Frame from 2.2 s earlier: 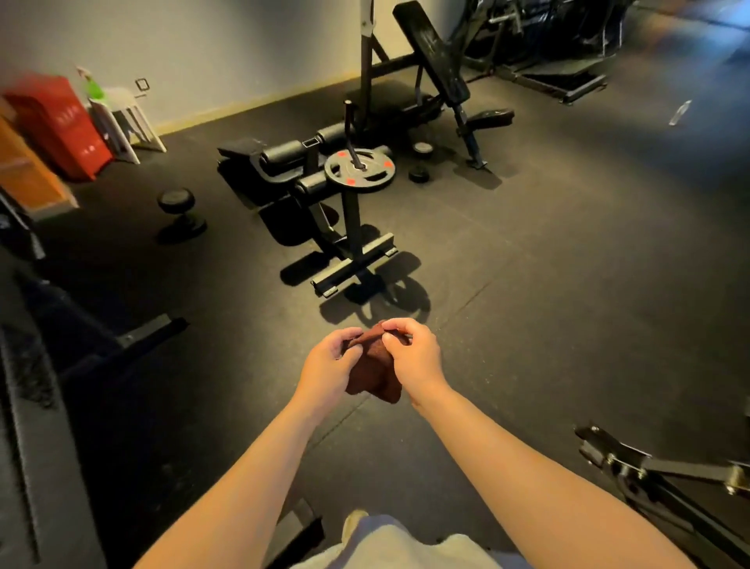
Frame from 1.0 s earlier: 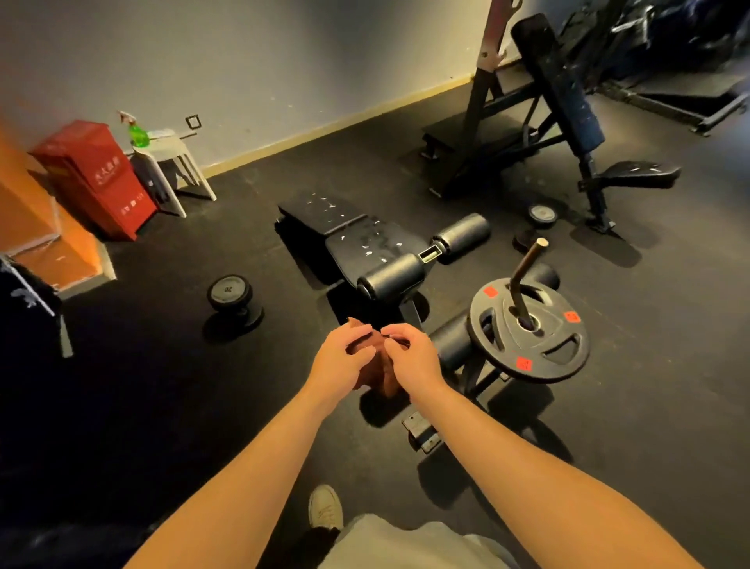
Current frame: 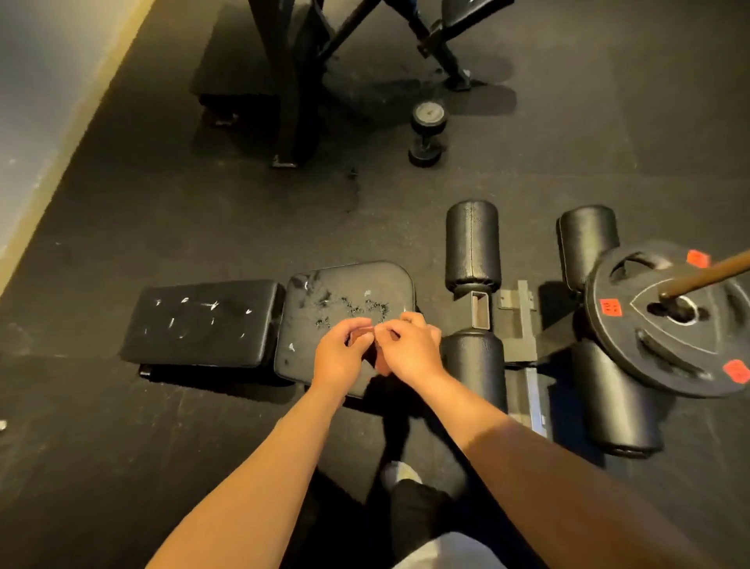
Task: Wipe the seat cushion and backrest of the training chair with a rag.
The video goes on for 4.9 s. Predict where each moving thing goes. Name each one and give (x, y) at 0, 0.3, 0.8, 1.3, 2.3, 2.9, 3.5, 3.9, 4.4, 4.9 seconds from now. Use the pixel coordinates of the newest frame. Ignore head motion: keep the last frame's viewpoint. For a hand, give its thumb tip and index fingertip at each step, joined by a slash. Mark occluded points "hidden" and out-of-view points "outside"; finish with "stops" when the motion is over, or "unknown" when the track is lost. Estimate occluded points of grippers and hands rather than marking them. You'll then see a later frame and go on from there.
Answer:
reddish-brown rag: (379, 347) (377, 306) (408, 277) (400, 268) (408, 306) (406, 329) (405, 330) (400, 351) (397, 369) (397, 367)
left hand: (369, 336)/(372, 323) (373, 299)/(383, 289) (396, 281)/(405, 276) (390, 276)/(398, 268) (399, 296)/(404, 288) (396, 322)/(403, 313) (396, 325)/(409, 319) (395, 336)/(406, 329) (394, 351)/(405, 342) (381, 361)/(392, 353)
right hand: (381, 327)/(373, 335) (377, 294)/(378, 290) (411, 276)/(411, 275) (400, 272)/(399, 263) (407, 309)/(418, 295) (409, 330)/(415, 319) (408, 325)/(410, 311) (411, 348)/(414, 335) (407, 368)/(414, 356) (397, 370)/(405, 357)

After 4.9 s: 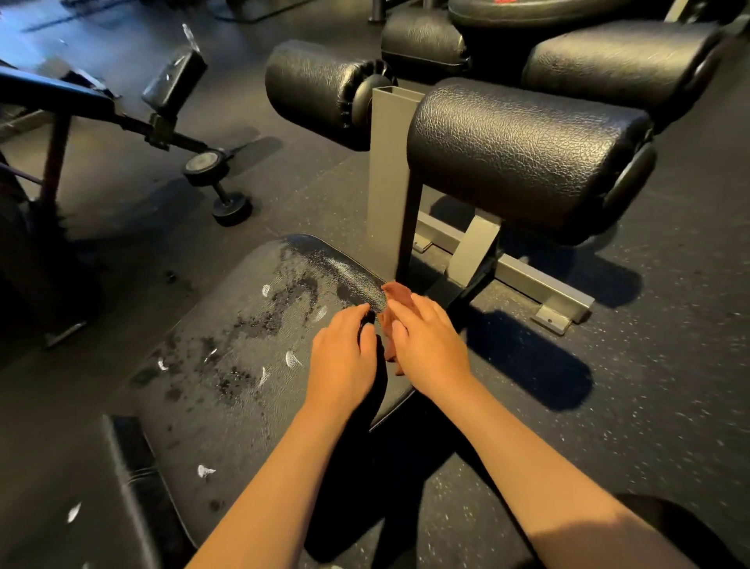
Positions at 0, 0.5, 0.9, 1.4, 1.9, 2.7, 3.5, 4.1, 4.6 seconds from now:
reddish-brown rag: (393, 319) (391, 342) (336, 319) (343, 268) (321, 264) (347, 265) (306, 263) (351, 323) (351, 299)
left hand: (364, 325)/(367, 306) (356, 343)/(363, 323) (325, 311)/(333, 293) (337, 272)/(342, 267) (315, 267)/(316, 272) (351, 277)/(359, 271) (310, 265)/(312, 269) (339, 292)/(357, 285) (316, 309)/(315, 300)
right hand: (396, 318)/(389, 298) (392, 343)/(392, 326) (332, 308)/(328, 280) (363, 286)/(361, 269) (362, 283)/(362, 268) (362, 283)/(360, 266) (357, 285)/(359, 269) (347, 324)/(339, 282) (354, 288)/(349, 267)

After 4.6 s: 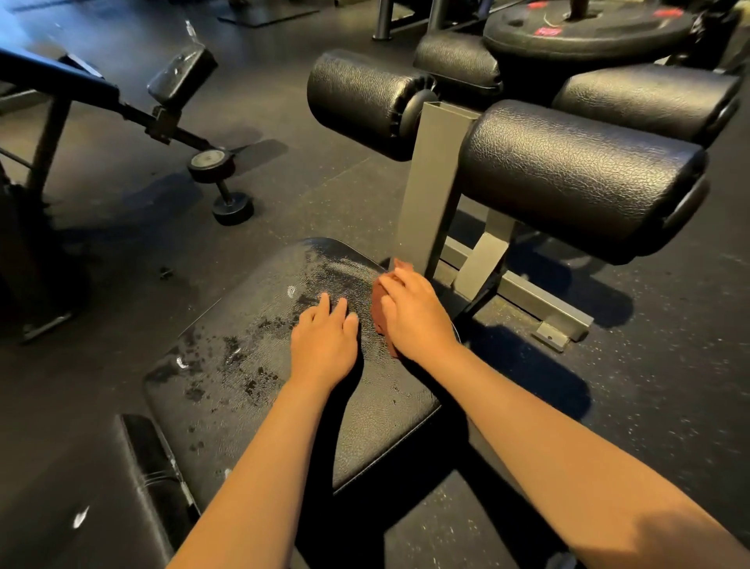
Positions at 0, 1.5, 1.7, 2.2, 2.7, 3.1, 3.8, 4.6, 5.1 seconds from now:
reddish-brown rag: (384, 305) (358, 271) (342, 285) (340, 271) (335, 265) (332, 263) (378, 295) (415, 308) (436, 330)
left hand: (348, 313)/(342, 304) (322, 296)/(333, 310) (314, 291)/(325, 295) (312, 292)/(326, 303) (302, 294)/(315, 304) (301, 294)/(315, 300) (356, 306)/(370, 321) (396, 312)/(402, 303) (415, 379)/(417, 360)
right hand: (389, 295)/(383, 274) (353, 284)/(352, 274) (340, 301)/(330, 285) (342, 284)/(334, 277) (335, 274)/(332, 272) (334, 270)/(331, 269) (381, 306)/(373, 292) (416, 297)/(412, 284) (445, 329)/(442, 311)

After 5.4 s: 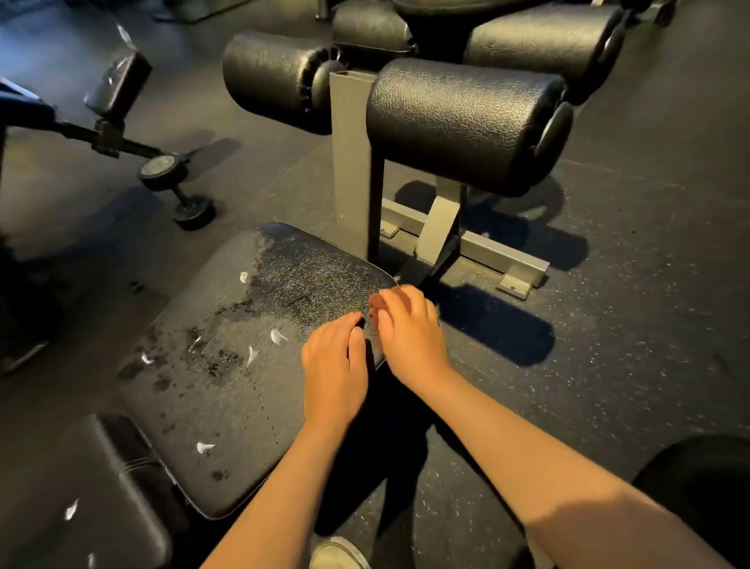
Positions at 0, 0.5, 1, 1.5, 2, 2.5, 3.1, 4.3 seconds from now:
reddish-brown rag: (380, 305) (384, 314) (382, 333) (367, 317) (358, 331) (375, 325) (380, 332) (354, 349)
left hand: (354, 328)/(362, 315) (352, 336)/(363, 322) (343, 363)/(346, 345) (340, 358)/(344, 343) (332, 354)/(339, 340) (340, 348)/(341, 332) (341, 343)/(346, 326) (347, 356)/(343, 331)
right hand: (385, 308)/(386, 288) (387, 321)/(386, 298) (376, 351)/(376, 324) (361, 329)/(356, 310) (352, 360)/(350, 337) (372, 343)/(372, 320) (381, 330)/(387, 303) (357, 335)/(350, 308)

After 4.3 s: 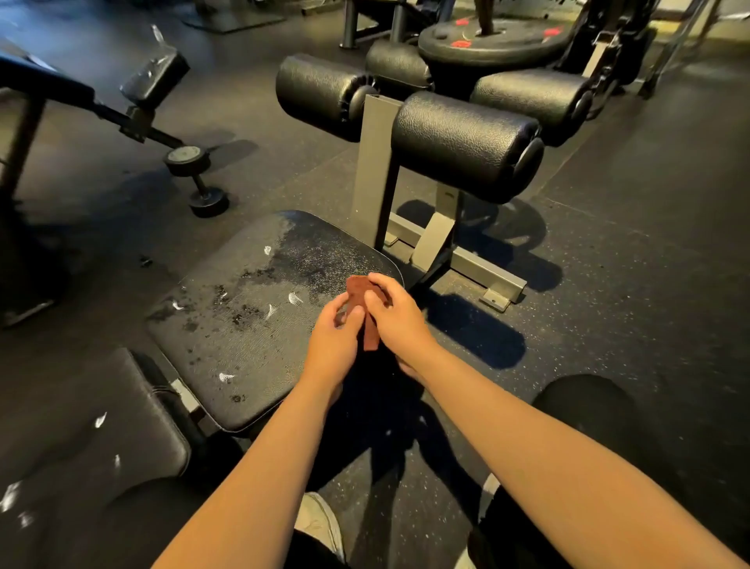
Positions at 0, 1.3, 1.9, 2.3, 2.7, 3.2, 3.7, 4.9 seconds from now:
reddish-brown rag: (363, 305) (329, 322) (339, 310) (335, 335) (358, 317) (380, 294) (377, 287) (341, 356)
left hand: (357, 308)/(355, 291) (300, 307)/(313, 297) (298, 334)/(306, 324) (314, 346)/(318, 331) (334, 319)/(342, 306) (356, 291)/(363, 284) (356, 293)/(360, 282) (316, 356)/(321, 340)
right hand: (367, 294)/(363, 274) (322, 318)/(315, 299) (348, 307)/(347, 291) (342, 335)/(345, 318) (361, 321)/(363, 303) (385, 293)/(388, 276) (374, 291)/(379, 275) (337, 345)/(342, 324)

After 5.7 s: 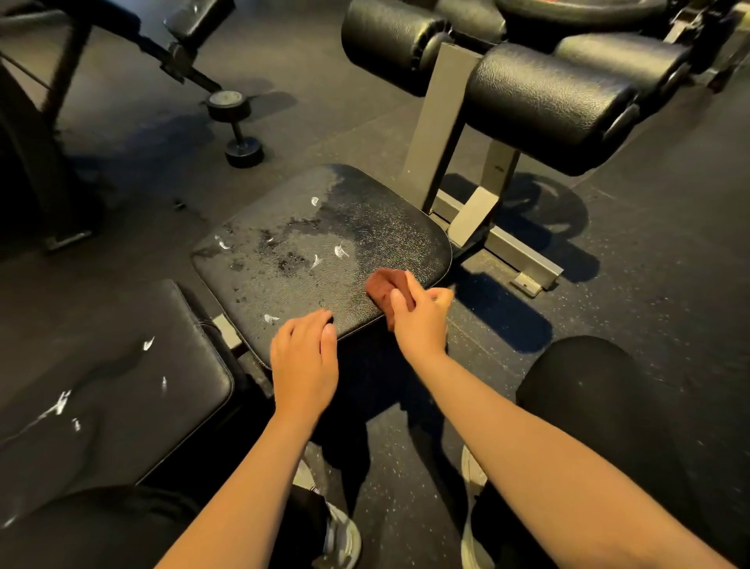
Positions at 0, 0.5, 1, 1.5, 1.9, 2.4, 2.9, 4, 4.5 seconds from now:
reddish-brown rag: (388, 291) (334, 325) (315, 336) (317, 332) (316, 331) (256, 363) (247, 321) stops
left hand: (325, 324)/(329, 315) (316, 335)/(318, 321) (295, 353)/(299, 336) (283, 364)/(288, 347) (284, 366)/(288, 346) (262, 364)/(265, 344) (251, 333)/(250, 311) (250, 335)/(254, 315) (254, 334)/(257, 316)
right hand: (398, 290)/(409, 269) (344, 322)/(350, 298) (312, 339)/(324, 311) (312, 334)/(327, 309) (325, 328)/(341, 305) (269, 350)/(256, 343) (288, 342)/(284, 323) (303, 334)/(301, 317) (300, 333)/(296, 321)

